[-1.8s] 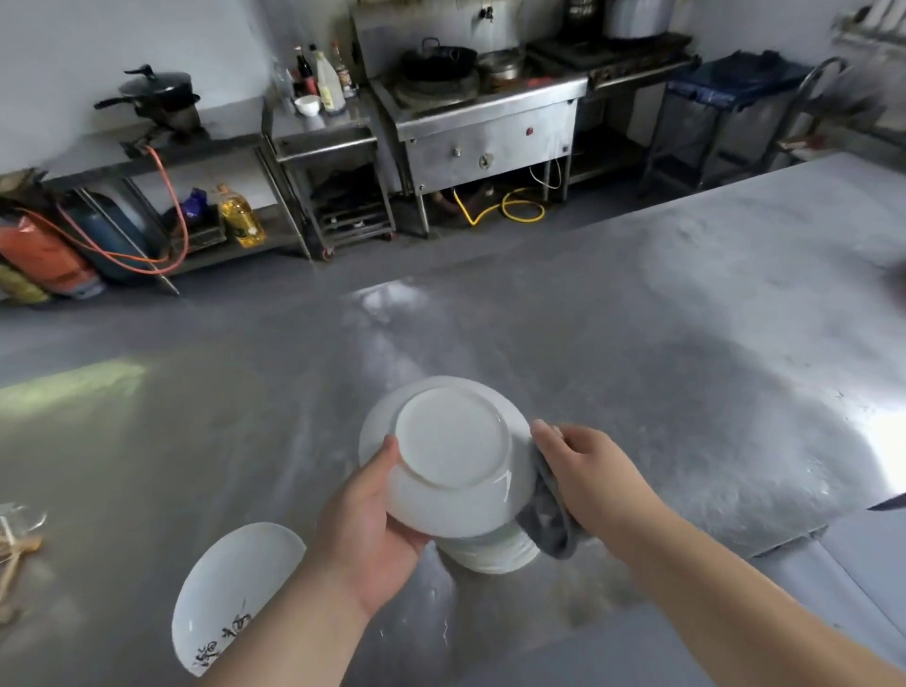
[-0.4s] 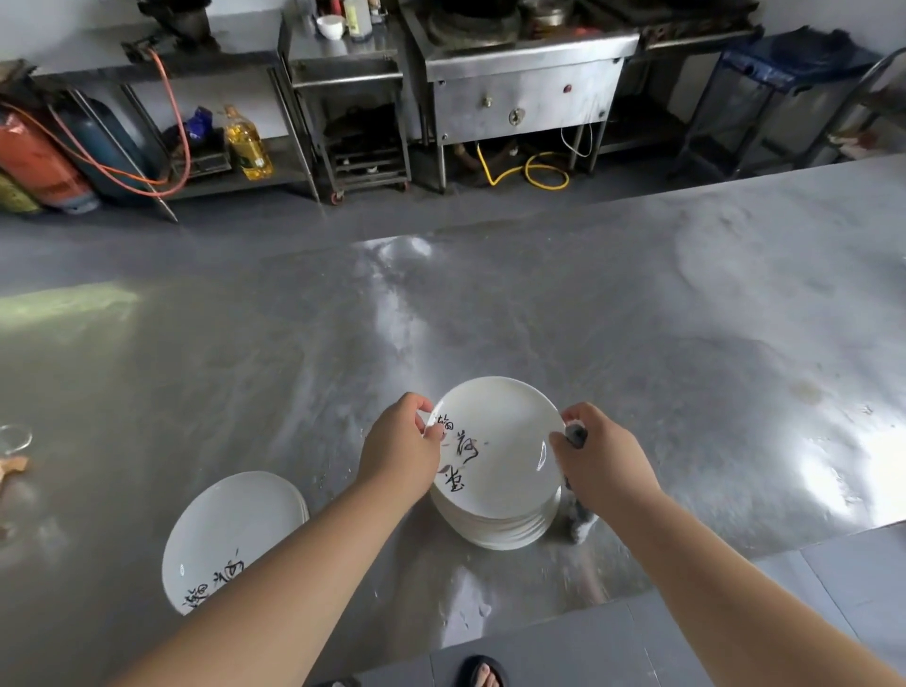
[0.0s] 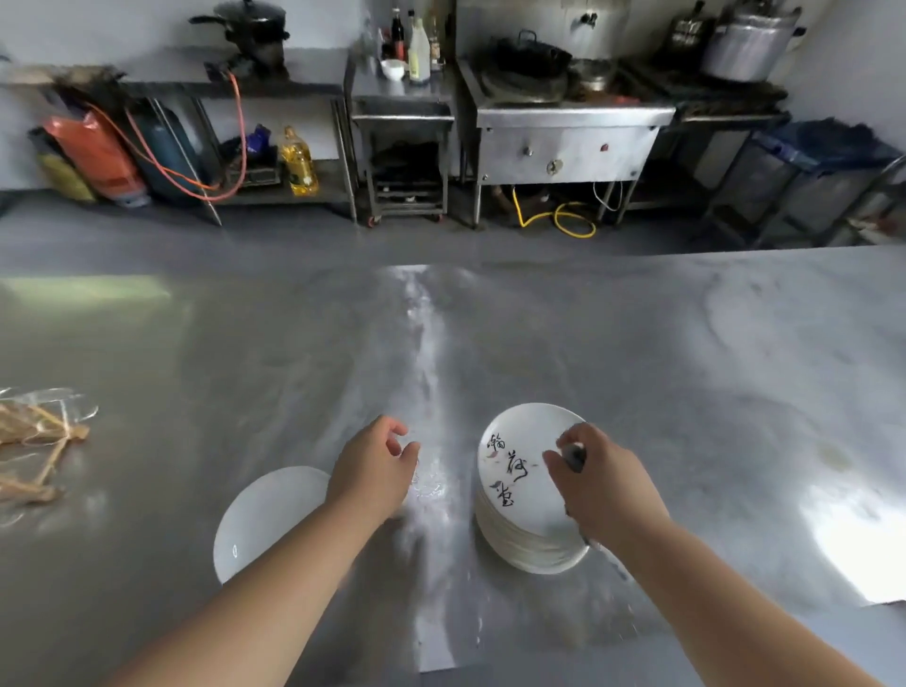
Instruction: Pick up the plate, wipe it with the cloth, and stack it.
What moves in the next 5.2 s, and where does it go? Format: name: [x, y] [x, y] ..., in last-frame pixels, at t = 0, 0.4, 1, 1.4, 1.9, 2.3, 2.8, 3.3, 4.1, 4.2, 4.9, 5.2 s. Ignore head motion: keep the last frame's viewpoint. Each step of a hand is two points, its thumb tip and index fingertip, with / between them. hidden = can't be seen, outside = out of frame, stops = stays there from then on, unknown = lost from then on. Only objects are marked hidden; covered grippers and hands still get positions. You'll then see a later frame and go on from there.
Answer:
white plate with black calligraphy: [280, 528] [280, 528] [285, 522] [238, 406] [137, 325] outside outside outside outside [11, 364] outside outside
gray cloth: [583, 489] [360, 540] [352, 557] [314, 506] [108, 339] outside outside outside outside outside [35, 328] [86, 316]
left hand: [411, 441]/[403, 436] [211, 530]/[197, 531] [226, 535]/[201, 554] [156, 436]/[163, 413] [65, 377]/[82, 304] outside outside outside outside outside outside outside
right hand: [552, 451]/[563, 454] [344, 510]/[353, 507] [349, 528]/[351, 522] [318, 425]/[323, 417] [104, 308]/[41, 224] outside/[3, 252] outside outside outside outside outside/[35, 262] outside/[103, 255]

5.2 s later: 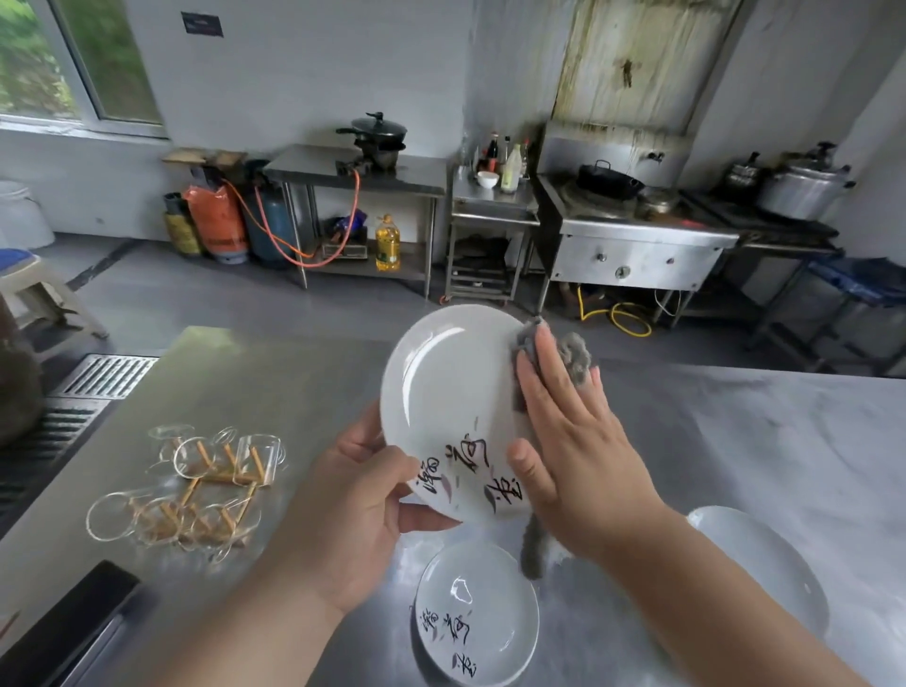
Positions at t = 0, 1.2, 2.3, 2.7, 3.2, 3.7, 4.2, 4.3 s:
white plate with black calligraphy: [474, 412] [476, 393] [474, 402] [489, 383] [504, 398] [510, 419] [586, 470] [603, 453]
gray cloth: [549, 404] [544, 447] [561, 418] [560, 452] [541, 477] [549, 527] [676, 583] [690, 557]
left hand: [433, 468]/[449, 404] [438, 437]/[452, 381] [451, 448]/[469, 386] [426, 419]/[446, 366] [481, 463]/[479, 384] [489, 477]/[491, 403] [556, 444]/[536, 471] [558, 432]/[538, 469]
right hand: [502, 438]/[522, 353] [524, 448]/[539, 381] [520, 454]/[541, 375] [559, 436]/[561, 368] [550, 466]/[573, 399] [613, 457]/[598, 439] [667, 457]/[658, 487] [701, 430]/[674, 476]

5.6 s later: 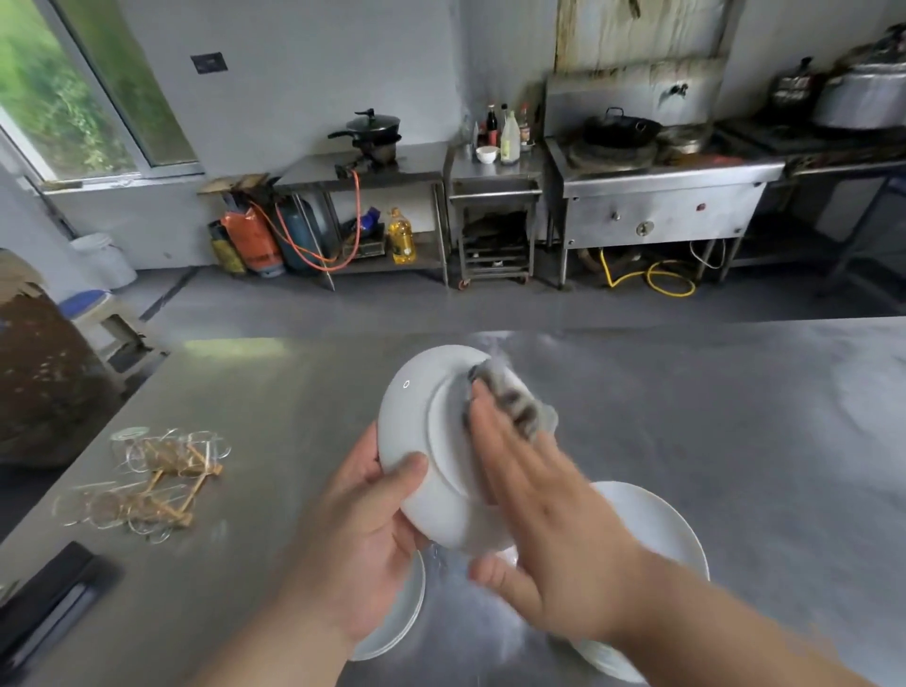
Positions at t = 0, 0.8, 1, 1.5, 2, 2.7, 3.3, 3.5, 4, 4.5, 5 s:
white plate with black calligraphy: [456, 448] [549, 487] [547, 467] [520, 419] [518, 473] [530, 437] [506, 387] [529, 394] [546, 415] [613, 415] [646, 507]
gray cloth: [510, 404] [539, 339] [609, 351] [633, 418] [617, 399] [605, 423] [608, 390] [645, 437] [674, 430] [710, 493] [783, 631]
left hand: [433, 457]/[447, 399] [533, 480]/[537, 421] [520, 474]/[535, 409] [479, 445]/[490, 377] [466, 433]/[513, 412] [467, 439]/[500, 402] [467, 394]/[489, 366] [496, 403]/[520, 378] [510, 397]/[538, 387] [599, 416]/[636, 436] [611, 472]/[623, 471]
right hand: [462, 544]/[479, 403] [530, 441]/[503, 340] [593, 423]/[571, 334] [607, 471]/[614, 372] [624, 444]/[585, 362] [633, 431]/[617, 372] [610, 403]/[623, 345] [578, 471]/[618, 402] [627, 474]/[643, 399] [631, 524]/[667, 449] [742, 503]/[739, 544]

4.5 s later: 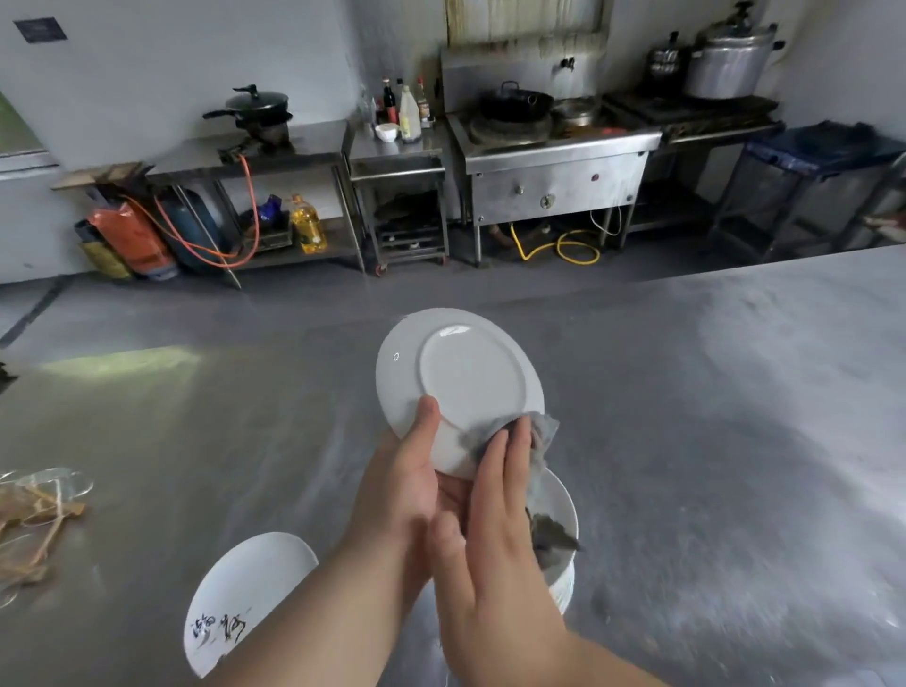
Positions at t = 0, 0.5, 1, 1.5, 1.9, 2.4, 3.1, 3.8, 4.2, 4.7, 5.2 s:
white plate with black calligraphy: [459, 392] [508, 477] [518, 466] [510, 518] [506, 518] [493, 522] stops
white plate with black calligraphy: [253, 605] [253, 605] [253, 605] [253, 605] [253, 605] [253, 605] [201, 606] outside outside outside outside
gray cloth: [527, 460] [625, 570] [613, 549] [591, 578] [599, 586] [432, 595] [328, 640] [126, 499] [38, 476] outside outside
left hand: [435, 397]/[486, 410] [465, 449]/[485, 444] [417, 438]/[460, 511] [454, 488]/[448, 491] [453, 488]/[441, 491] [335, 518]/[329, 521] [215, 617]/[208, 630] [72, 500]/[78, 464] outside outside outside
right hand: [440, 507]/[499, 421] [591, 458]/[591, 496] [614, 446]/[594, 493] [563, 510]/[584, 528] [571, 512]/[611, 537] [397, 521]/[429, 535] [321, 584]/[336, 596] [126, 461]/[141, 420] outside/[49, 449] outside outside

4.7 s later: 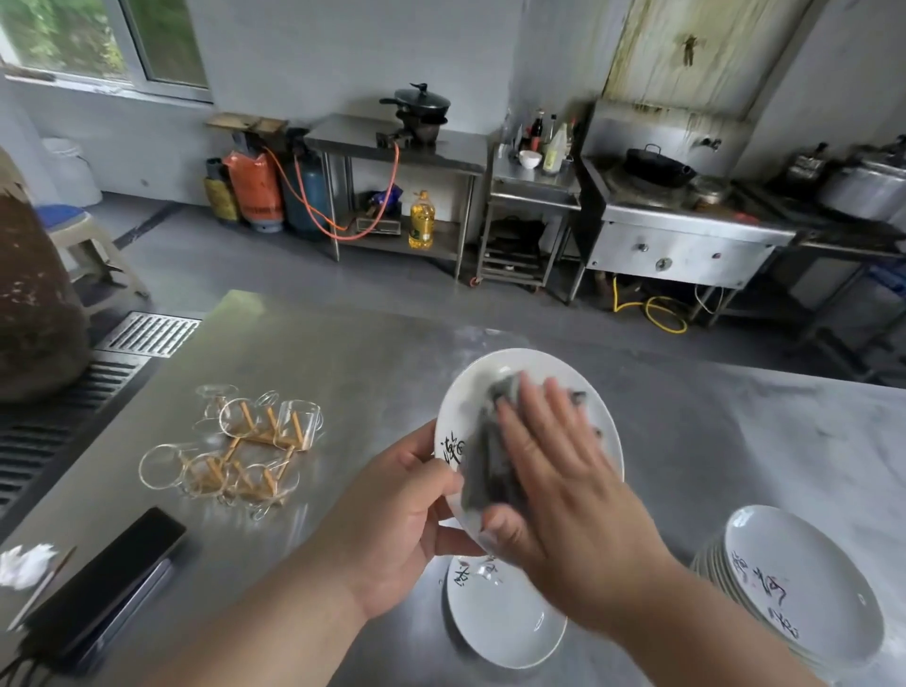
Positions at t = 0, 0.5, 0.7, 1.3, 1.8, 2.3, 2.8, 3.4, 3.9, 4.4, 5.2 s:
white plate with black calligraphy: [528, 452] [512, 445] [500, 414] [511, 420] [536, 424] [503, 396] [502, 383] [502, 394] [537, 437] [524, 434] [628, 454]
gray cloth: [521, 442] [557, 407] [517, 449] [532, 456] [568, 360] [484, 457] [526, 440] [565, 390] [570, 378] [574, 425] [719, 514]
left hand: [465, 485]/[501, 435] [458, 475]/[494, 425] [445, 456]/[478, 399] [463, 463]/[491, 408] [486, 455]/[516, 413] [448, 400]/[496, 412] [463, 414]/[483, 371] [457, 423]/[484, 392] [485, 452]/[520, 424] [478, 457]/[506, 428] [574, 402]/[577, 422]
right hand: [481, 500]/[505, 401] [510, 476]/[519, 371] [468, 529]/[472, 415] [495, 527]/[500, 415] [523, 419]/[531, 325] [454, 542]/[438, 424] [473, 528]/[483, 422] [543, 440]/[555, 362] [529, 416]/[546, 325] [579, 433]/[582, 377] [701, 442]/[677, 472]

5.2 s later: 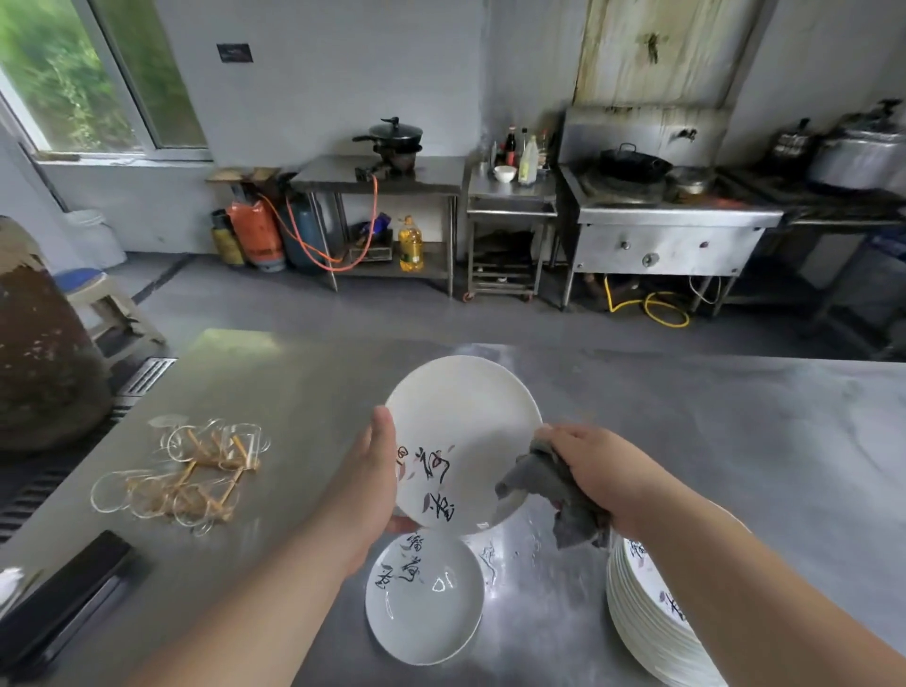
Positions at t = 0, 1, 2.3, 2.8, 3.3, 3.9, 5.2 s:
white plate with black calligraphy: [463, 445] [404, 417] [326, 411] [361, 370] [408, 387] [504, 383] [620, 446]
gray cloth: [558, 496] [437, 360] [364, 351] [466, 361] [489, 380] [587, 387] [723, 423]
left hand: [381, 399]/[418, 419] [371, 404]/[397, 365] [300, 410]/[329, 382] [338, 390]/[353, 353] [384, 377]/[432, 366] [503, 404]/[526, 381] [595, 424]/[635, 418]
right hand: [538, 428]/[526, 459] [375, 455]/[389, 357] [334, 367]/[376, 330] [442, 360]/[460, 324] [427, 426]/[467, 352] [560, 392]/[587, 346] [721, 450]/[706, 383]

